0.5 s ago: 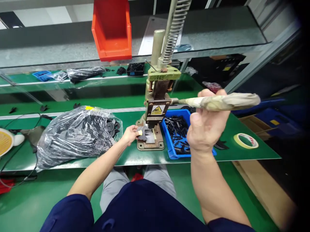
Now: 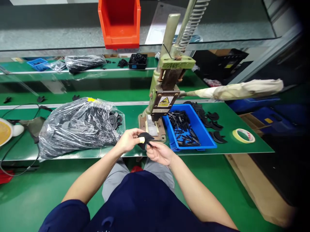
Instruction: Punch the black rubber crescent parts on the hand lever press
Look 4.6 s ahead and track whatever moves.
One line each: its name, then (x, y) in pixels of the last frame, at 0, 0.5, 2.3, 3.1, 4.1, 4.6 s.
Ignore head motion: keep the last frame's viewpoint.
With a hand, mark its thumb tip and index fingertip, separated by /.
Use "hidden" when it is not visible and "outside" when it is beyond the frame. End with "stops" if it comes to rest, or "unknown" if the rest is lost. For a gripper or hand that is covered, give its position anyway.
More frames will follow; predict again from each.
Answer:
black rubber crescent part: (146, 139) (147, 147) (109, 96) stops
small black plastic strip: hidden hidden hidden (160, 141) (153, 157) (155, 154)
left hand: (146, 141)/(146, 135) (146, 147)/(149, 143) (109, 91)/(109, 93) (159, 143)/(159, 142) (149, 158)/(151, 156) (149, 155)/(152, 155)
right hand: (148, 142)/(147, 149) (148, 152)/(146, 157) (181, 135)/(179, 136) (164, 141)/(165, 138) (155, 160)/(155, 156) (155, 157)/(155, 153)

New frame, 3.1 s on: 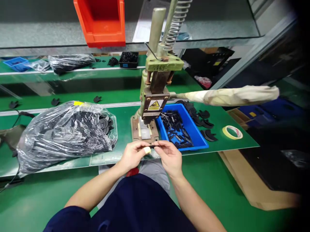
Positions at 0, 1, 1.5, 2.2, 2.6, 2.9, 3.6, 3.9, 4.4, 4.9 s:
tape-wrapped press lever: (225, 97) (225, 97) (225, 97) (225, 97) (225, 97) (228, 97) (181, 125) stops
small black plastic strip: (152, 146) (146, 163) (147, 160) (143, 126) (144, 125) (144, 125) hidden hidden hidden hidden
black rubber crescent part: hidden hidden hidden hidden hidden hidden hidden hidden (123, 126) (134, 128)
left hand: (151, 149)/(151, 148) (142, 165)/(144, 162) (141, 162)/(145, 162) (139, 127)/(140, 128) (140, 127)/(141, 128) (141, 128)/(142, 128) (123, 124)/(123, 122) (108, 125)/(106, 124) (124, 124)/(120, 124) (138, 127)/(133, 125)
right hand: (156, 147)/(157, 143) (148, 166)/(148, 162) (148, 163)/(148, 159) (183, 136)/(184, 131) (213, 117)/(217, 109) outside/(234, 82) (187, 152)/(184, 153) (185, 152)/(182, 153) (184, 150)/(184, 152) (184, 149)/(184, 151)

